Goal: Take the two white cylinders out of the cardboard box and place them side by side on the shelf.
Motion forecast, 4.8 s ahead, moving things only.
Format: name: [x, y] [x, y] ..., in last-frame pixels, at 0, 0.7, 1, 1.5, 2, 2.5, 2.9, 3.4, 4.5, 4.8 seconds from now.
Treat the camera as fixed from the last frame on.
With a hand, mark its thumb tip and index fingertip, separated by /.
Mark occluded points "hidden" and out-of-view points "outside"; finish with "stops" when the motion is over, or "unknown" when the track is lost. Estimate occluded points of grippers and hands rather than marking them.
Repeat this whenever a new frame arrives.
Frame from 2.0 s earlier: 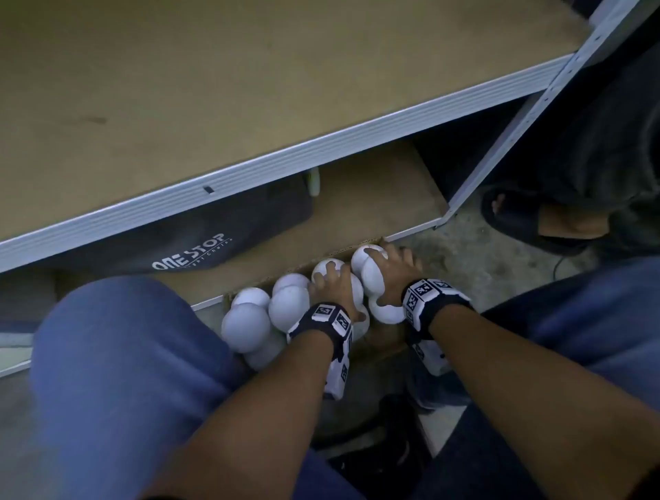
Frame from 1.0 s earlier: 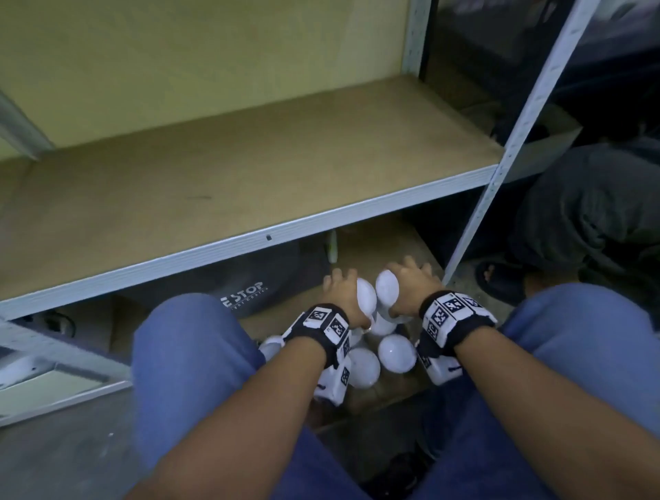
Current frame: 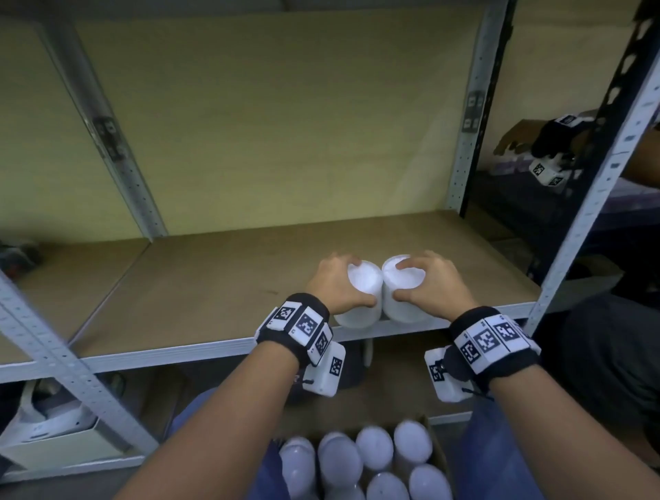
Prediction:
white cylinder: [361, 293] [360, 291] [364, 290] [363, 277] [368, 245] [371, 225] [372, 219] [373, 213] [364, 217] [364, 217]
white cylinder: [403, 288] [399, 287] [398, 286] [397, 273] [396, 241] [393, 223] [393, 215] [392, 212] [398, 214] [398, 214]
left hand: [375, 300]/[361, 264] [369, 295]/[358, 266] [363, 292]/[361, 281] [355, 271]/[362, 265] [359, 238]/[366, 234] [361, 219]/[369, 217] [362, 213]/[369, 209] [369, 208]/[369, 200] [309, 334]/[305, 309] [302, 423]/[301, 396]
right hand: [391, 297]/[395, 269] [396, 285]/[396, 265] [403, 286]/[397, 278] [406, 269]/[397, 264] [404, 237]/[398, 234] [402, 217]/[396, 216] [402, 209]/[396, 210] [397, 212]/[396, 203] [347, 330]/[346, 314] [329, 416]/[326, 397]

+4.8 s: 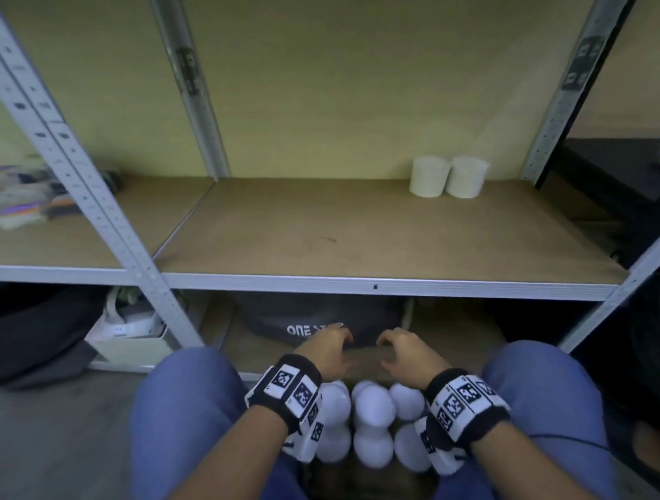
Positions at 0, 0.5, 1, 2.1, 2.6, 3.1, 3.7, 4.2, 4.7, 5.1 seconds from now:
white cylinder: [333, 406] [343, 406] [342, 418] [366, 313] [371, 251] [362, 248] [366, 246] [368, 235] [368, 208] [366, 190]
white cylinder: [375, 407] [370, 403] [367, 410] [406, 317] [414, 253] [402, 248] [401, 246] [400, 236] [393, 206] [389, 188]
left hand: [353, 361]/[352, 339] [342, 407]/[337, 372] [339, 418]/[340, 386] [372, 336]/[371, 275] [382, 261]/[375, 216] [374, 247]/[365, 217] [367, 239]/[369, 229] [367, 226]/[370, 219] [367, 198]/[368, 192] [366, 177]/[365, 172]
right hand: [379, 360]/[376, 344] [368, 406]/[373, 377] [365, 428]/[364, 382] [404, 341]/[396, 283] [411, 269]/[411, 223] [396, 251]/[399, 220] [411, 239]/[403, 231] [409, 226]/[403, 219] [404, 196]/[397, 191] [399, 177]/[393, 173]

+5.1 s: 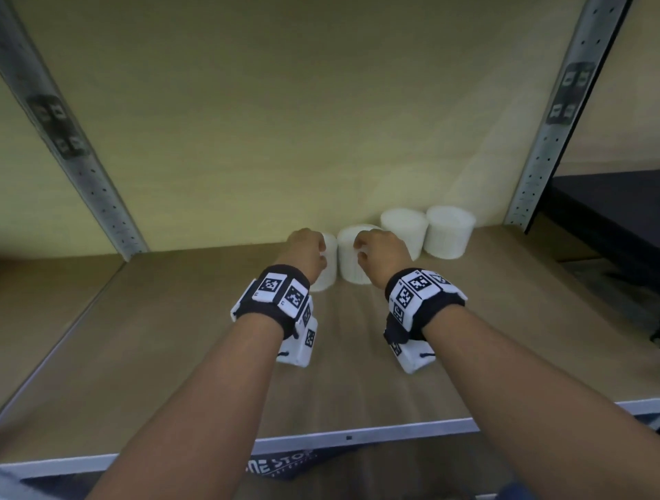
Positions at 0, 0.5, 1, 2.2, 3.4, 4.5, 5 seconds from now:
white cylinder: [325, 261] [325, 244] [316, 241] stops
white cylinder: [355, 254] [351, 240] [359, 241] stops
white cylinder: outside outside outside outside outside outside [344, 397]
white cylinder: outside outside outside outside outside outside [412, 391]
left hand: [322, 253]/[321, 244] [323, 238]/[321, 230] [333, 250]/[323, 227] outside outside outside/[446, 390] [359, 405]/[346, 344]
right hand: [366, 250]/[356, 242] [362, 235]/[354, 229] [366, 255]/[367, 230] outside outside outside/[492, 391] [398, 391]/[397, 343]

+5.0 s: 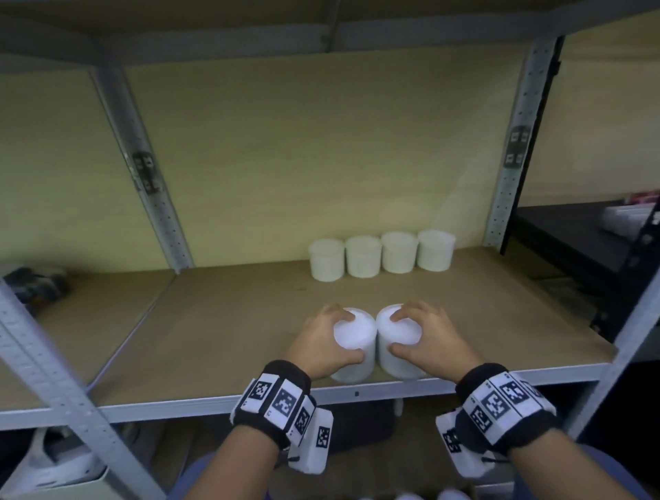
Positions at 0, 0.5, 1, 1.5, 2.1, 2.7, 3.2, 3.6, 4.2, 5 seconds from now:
white cylinder: [353, 342] [356, 342] [355, 341] [332, 321] [277, 293] [255, 272] [263, 262] [255, 262] stops
white cylinder: [398, 339] [399, 338] [398, 338] [366, 318] [304, 286] [279, 269] [284, 260] [290, 261] stops
left hand: [364, 354]/[354, 318] [364, 343]/[359, 315] [355, 342]/[361, 329] [329, 321]/[334, 307] [273, 292]/[276, 283] [249, 270]/[253, 263] [255, 258]/[261, 252] [266, 266]/[267, 253] [315, 350]/[312, 324] outside
right hand: [390, 346]/[390, 317] [395, 338]/[392, 313] [404, 340]/[399, 328] [370, 319]/[366, 309] [306, 285]/[301, 279] [279, 266]/[274, 262] [286, 255]/[280, 252] [298, 259]/[298, 250] [355, 349]/[348, 328] outside

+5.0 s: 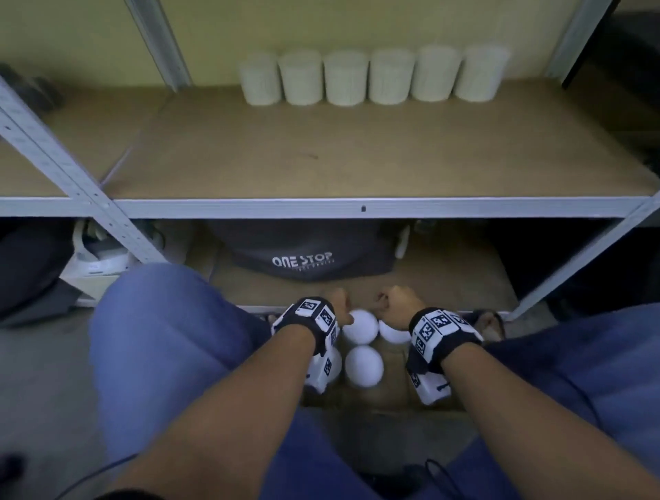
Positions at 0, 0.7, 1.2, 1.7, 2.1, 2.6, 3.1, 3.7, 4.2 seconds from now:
white cylinder: [332, 364] [326, 363] [335, 359] [353, 300] [358, 242] [362, 152] [363, 151] [364, 150] [408, 131]
white cylinder: [364, 366] [358, 362] [360, 358] [381, 305] [411, 245] [419, 148] [412, 149] [411, 149] [455, 132]
left hand: [353, 323]/[348, 311] [336, 394]/[336, 368] [341, 365]/[336, 339] [358, 324]/[355, 278] [367, 260]/[369, 206] [375, 166]/[364, 117] [379, 160]/[364, 123] [355, 147]/[364, 135] [402, 128]/[410, 117]
right hand: [377, 312]/[377, 307] [345, 394]/[353, 359] [340, 370]/[352, 347] [380, 326]/[374, 285] [406, 268]/[398, 211] [406, 170]/[411, 126] [403, 160]/[410, 128] [417, 149]/[408, 138] [462, 132]/[454, 122]

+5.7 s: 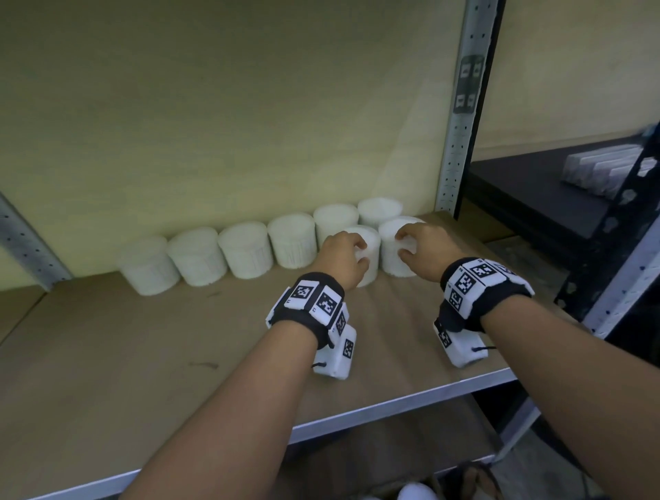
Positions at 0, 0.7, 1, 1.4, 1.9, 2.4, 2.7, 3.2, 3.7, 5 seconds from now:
white cylinder: outside outside outside outside outside outside outside outside [345, 484] [260, 397]
white cylinder: [417, 493] [417, 493] [417, 493] [417, 493] outside outside outside [434, 485] [417, 416] [332, 349]
left hand: [365, 255]/[363, 241] [401, 366]/[395, 335] [432, 458]/[425, 442] outside/[385, 499] outside outside outside outside/[392, 466] outside/[344, 411] [254, 404]/[256, 378]
right hand: [403, 249]/[399, 235] [444, 358]/[436, 332] [454, 453]/[450, 438] outside/[435, 499] outside/[401, 488] outside/[403, 494] outside/[411, 491] outside/[422, 470] outside/[398, 405] [338, 377]/[320, 369]

